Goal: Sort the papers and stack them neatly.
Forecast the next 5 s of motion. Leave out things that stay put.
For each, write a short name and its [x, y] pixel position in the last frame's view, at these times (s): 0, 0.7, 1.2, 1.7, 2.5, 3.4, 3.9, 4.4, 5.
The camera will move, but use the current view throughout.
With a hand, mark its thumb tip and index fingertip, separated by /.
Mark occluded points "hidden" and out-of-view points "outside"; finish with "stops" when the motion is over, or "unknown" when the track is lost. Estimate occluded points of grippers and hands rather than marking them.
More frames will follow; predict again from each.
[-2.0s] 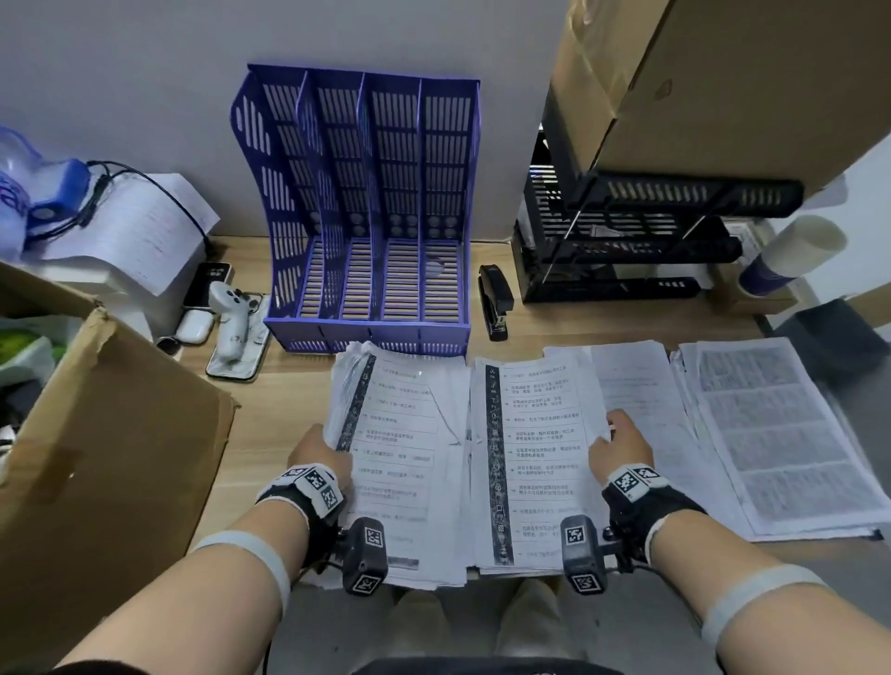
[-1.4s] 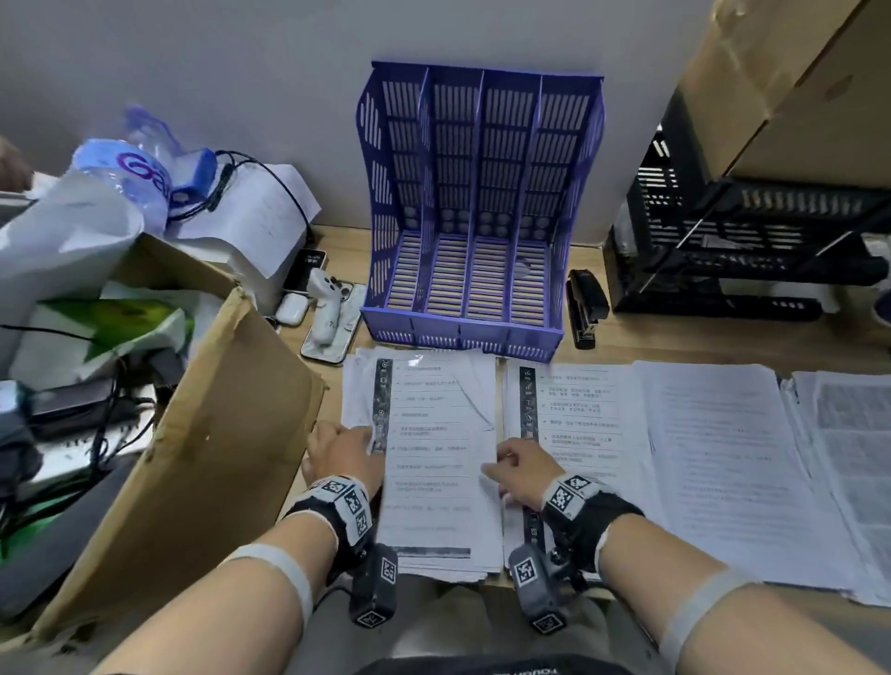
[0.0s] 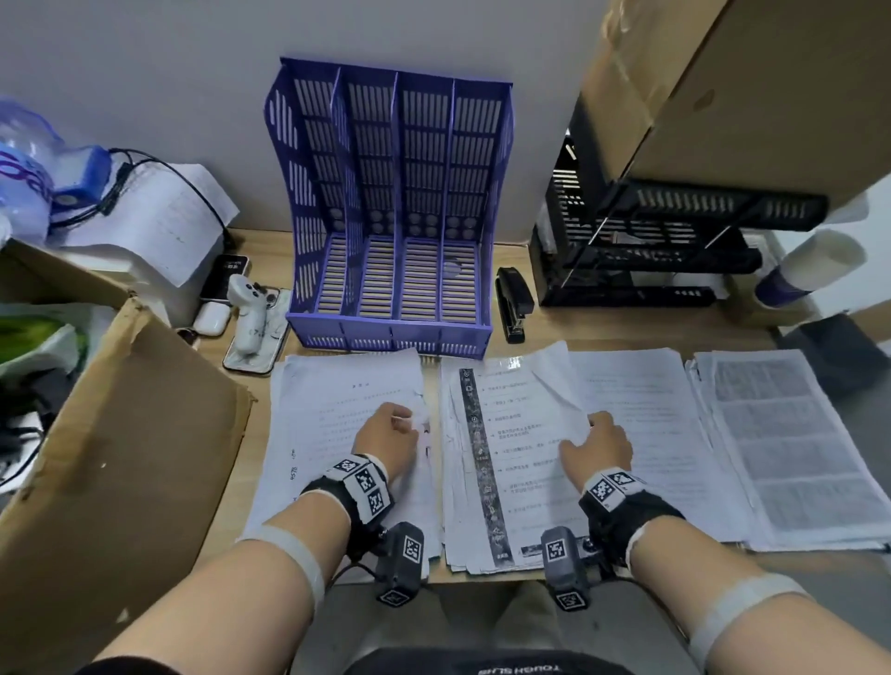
creased black-striped sheet: [518, 457] [517, 437] stops
titled text sheet with margin notes: [348, 452] [375, 465] [479, 446] [683, 443] [658, 444] [652, 453] stops
sheet with printed paragraphs: hidden hidden [341, 444] [341, 444] [341, 444] [361, 471] [436, 460] [437, 469] [625, 447]
left hand: [405, 432]/[406, 417] [305, 472]/[306, 453] [429, 413]/[425, 405] [612, 439]/[616, 437] [545, 428]/[558, 424] [293, 487]/[297, 468] [309, 481]/[264, 458] [306, 488]/[273, 477] [555, 450]/[561, 443]
right hand: [570, 444]/[585, 429] [444, 453]/[445, 445] [533, 436]/[546, 415] [753, 476]/[745, 444] [701, 453]/[721, 424] [430, 478]/[432, 477] [516, 469]/[504, 451] [507, 483]/[502, 474] [719, 465]/[698, 445]

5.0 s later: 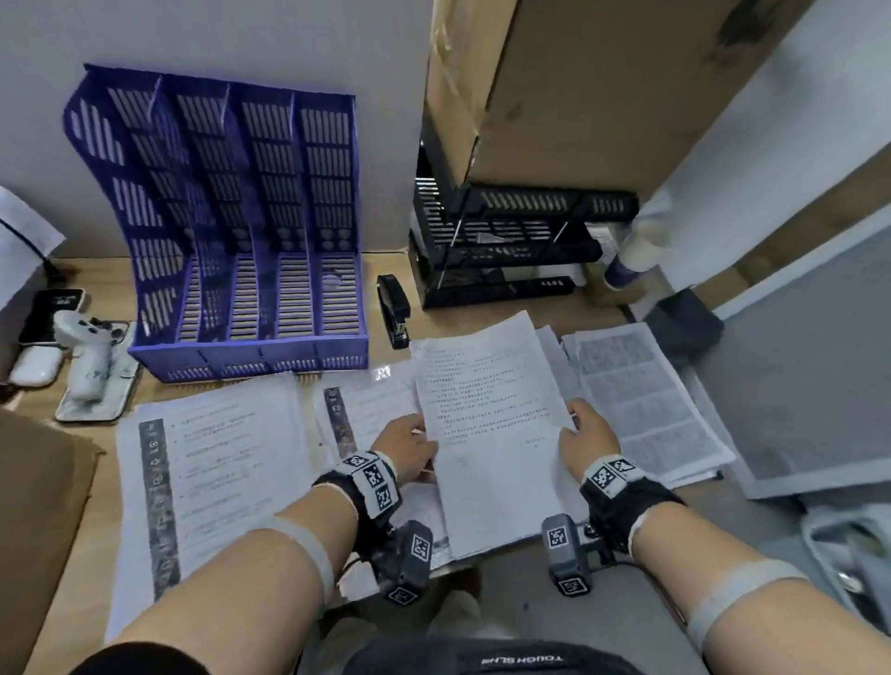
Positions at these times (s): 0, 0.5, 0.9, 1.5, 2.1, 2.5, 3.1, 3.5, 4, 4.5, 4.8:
paper stack with table forms: [216, 487] [216, 487] [216, 487] [216, 487] [216, 487] [216, 487] [216, 487] [216, 487] [216, 487] [216, 487] [204, 511]
sheet with printed paragraphs: [498, 431] [529, 418] [545, 420] stops
black-striped printed sheet: [220, 487] [220, 487] [220, 487] [242, 510] [265, 499] [360, 460] [389, 471] [415, 424] stops
faintly printed form sheet: hidden hidden hidden hidden hidden [155, 503] [155, 503] [195, 521] [265, 474] [414, 465] [348, 488]
titled text sheet: hidden hidden hidden hidden hidden hidden hidden hidden [201, 470] [201, 470] [219, 503]
left hand: [433, 447]/[438, 439] [392, 426]/[399, 418] [150, 539]/[132, 537] [148, 532]/[128, 512] [175, 508]/[158, 498] [303, 467]/[292, 442] [239, 480]/[249, 455] [167, 526]/[154, 509] [256, 477]/[264, 453] [335, 437]/[333, 447] [171, 545]/[98, 541]
right hand: [573, 432]/[557, 417] [533, 401]/[522, 388] [305, 500]/[308, 485] [303, 490]/[306, 486] [343, 459]/[331, 460] [428, 439]/[420, 432] [433, 440]/[439, 420] [302, 502]/[311, 495] [367, 465]/[366, 434] [482, 480]/[485, 440] [418, 486]/[418, 465]

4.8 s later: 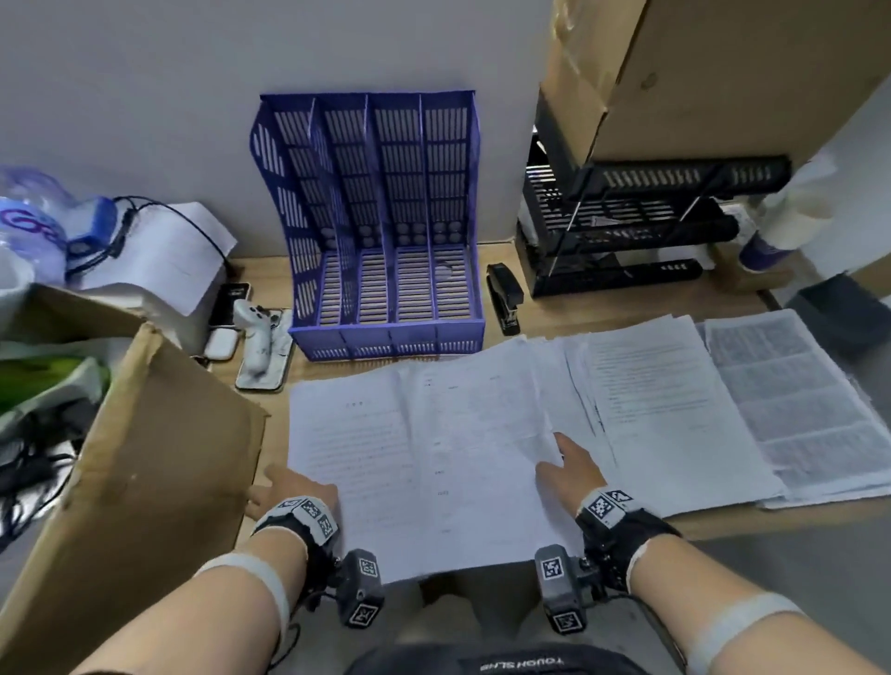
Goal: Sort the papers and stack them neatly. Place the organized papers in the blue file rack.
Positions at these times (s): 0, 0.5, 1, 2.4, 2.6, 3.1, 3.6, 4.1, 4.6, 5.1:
paper stack with table forms: [355, 466] [350, 474] [285, 383] [342, 460] [351, 447] [522, 392] [572, 383] [526, 400] [450, 427] [369, 471]
faintly printed form sheet: [484, 457] [465, 449] [407, 467] hidden hidden [330, 442] [330, 442] [330, 442] [330, 442] hidden
titled text sheet: [355, 466] [363, 471] [310, 377] [450, 459] [464, 448] [650, 427] [690, 407] stops
left hand: [329, 492]/[277, 481] [309, 496]/[320, 490] [224, 428]/[234, 401] [329, 479]/[336, 461] [337, 469]/[347, 444] [473, 402]/[472, 393] [525, 391]/[511, 390] [451, 408]/[451, 409] [354, 439]/[358, 439] [318, 462]/[293, 458]
right hand: [543, 466]/[540, 447] [529, 459]/[522, 435] [453, 473]/[455, 443] [501, 463]/[493, 449] [519, 452]/[509, 436] [746, 442]/[732, 411] [693, 386]/[702, 379] [598, 381]/[599, 386] [535, 406]/[529, 398] [423, 465]/[414, 448]

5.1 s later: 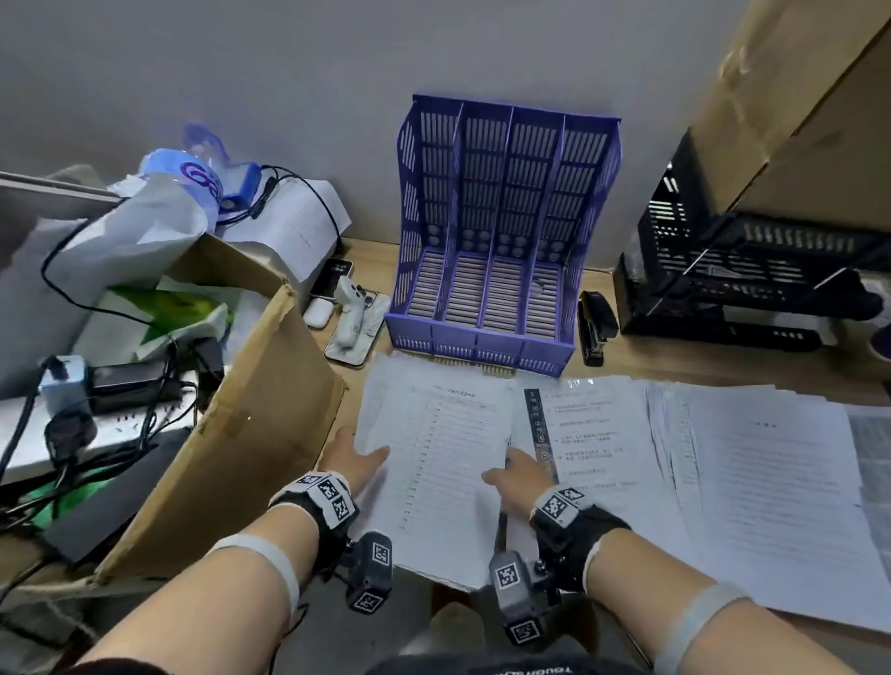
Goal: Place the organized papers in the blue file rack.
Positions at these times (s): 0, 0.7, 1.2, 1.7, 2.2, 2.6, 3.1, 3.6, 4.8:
paper stack with table forms: [434, 466] [425, 386] [452, 360] [446, 161] [455, 170] [429, 180] [421, 224] [429, 230] [429, 230]
stack of black-striped papers: [599, 466] [599, 466] [599, 466] [599, 466] [599, 466] [599, 466] [599, 466] [580, 483] [576, 300]
left hand: [386, 445]/[362, 434] [363, 388]/[369, 374] [414, 370]/[410, 370] [401, 269]/[396, 212] [421, 302]/[408, 219] [428, 274]/[415, 274] [418, 308]/[411, 322] [545, 444]/[520, 452] [536, 336]/[541, 343]
right hand: [486, 474]/[478, 455] [470, 393]/[472, 371] [480, 377]/[496, 357] [350, 207]/[381, 218] [436, 185]/[446, 169] [434, 170]/[428, 178] [476, 262]/[463, 265] [620, 483]/[636, 482] [480, 344]/[529, 315]

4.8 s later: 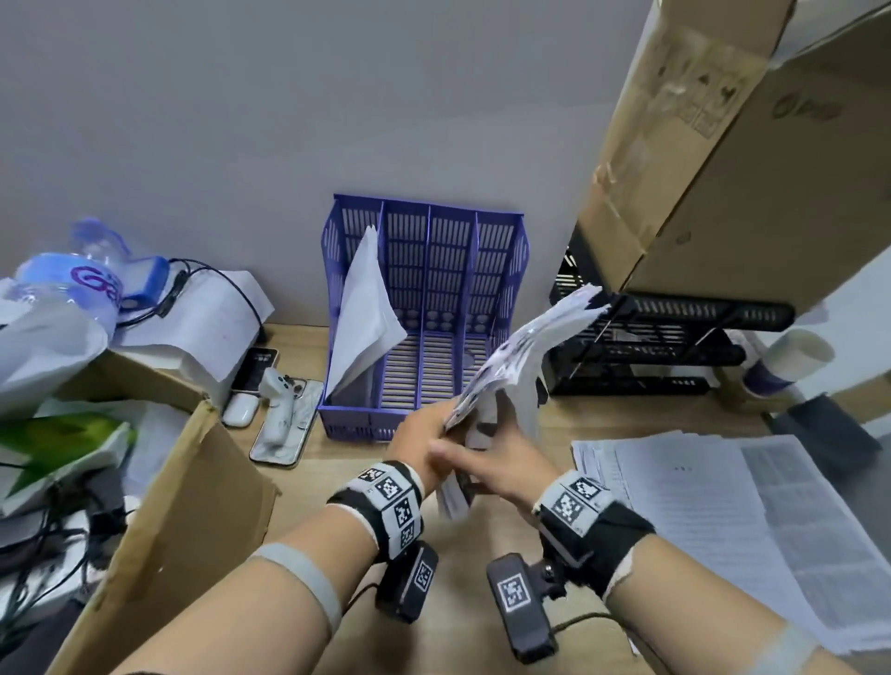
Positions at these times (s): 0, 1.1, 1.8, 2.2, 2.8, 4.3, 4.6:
stack of black-striped papers: [508, 383] [417, 266] [420, 327] stops
stack of text pages: [689, 515] [689, 515] [689, 515] [689, 515] [733, 526] [668, 433] [678, 372]
left hand: [477, 423]/[481, 428] [361, 366]/[343, 331] [428, 416]/[430, 405] [598, 526]/[584, 509] [665, 535]/[644, 523] [586, 454]/[578, 461] [584, 439]/[593, 374]
right hand: [424, 443]/[467, 401] [400, 320]/[404, 310] [461, 408]/[466, 389] [683, 541]/[684, 528] [711, 590]/[699, 550] [617, 483]/[621, 458] [576, 397]/[557, 400]

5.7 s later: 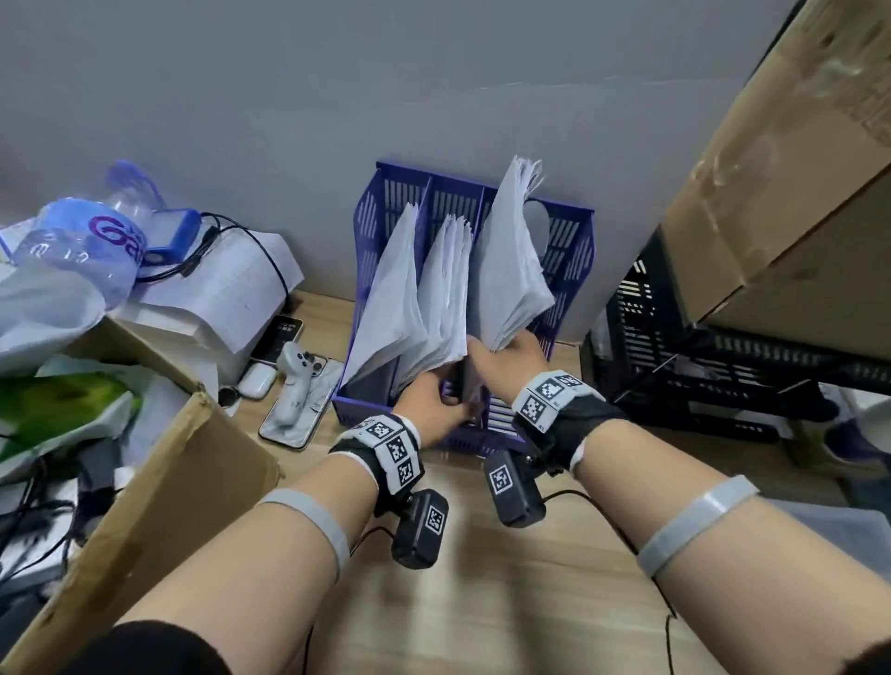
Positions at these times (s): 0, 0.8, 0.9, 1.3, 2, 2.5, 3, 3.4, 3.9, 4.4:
stack of text pages: [508, 271] [505, 337] stops
stack of densely printed gray pages: [842, 536] [842, 536] [842, 536] outside [769, 584] outside [861, 524] outside [878, 476] [616, 285]
left hand: [481, 403]/[475, 369] [554, 414]/[539, 441] [606, 453]/[602, 473] [686, 563]/[679, 570] [638, 541]/[599, 530] [702, 493]/[682, 468] [646, 480]/[638, 477] [668, 502]/[681, 446] [524, 391]/[495, 339] [503, 373]/[483, 322]
right hand: [473, 339]/[472, 331] [592, 449]/[591, 414] [655, 503]/[656, 468] [773, 644]/[798, 599] [730, 592]/[747, 577] [777, 508]/[782, 484] [735, 516]/[766, 527] [685, 447]/[654, 464] [614, 429]/[598, 441] [540, 341]/[537, 340]

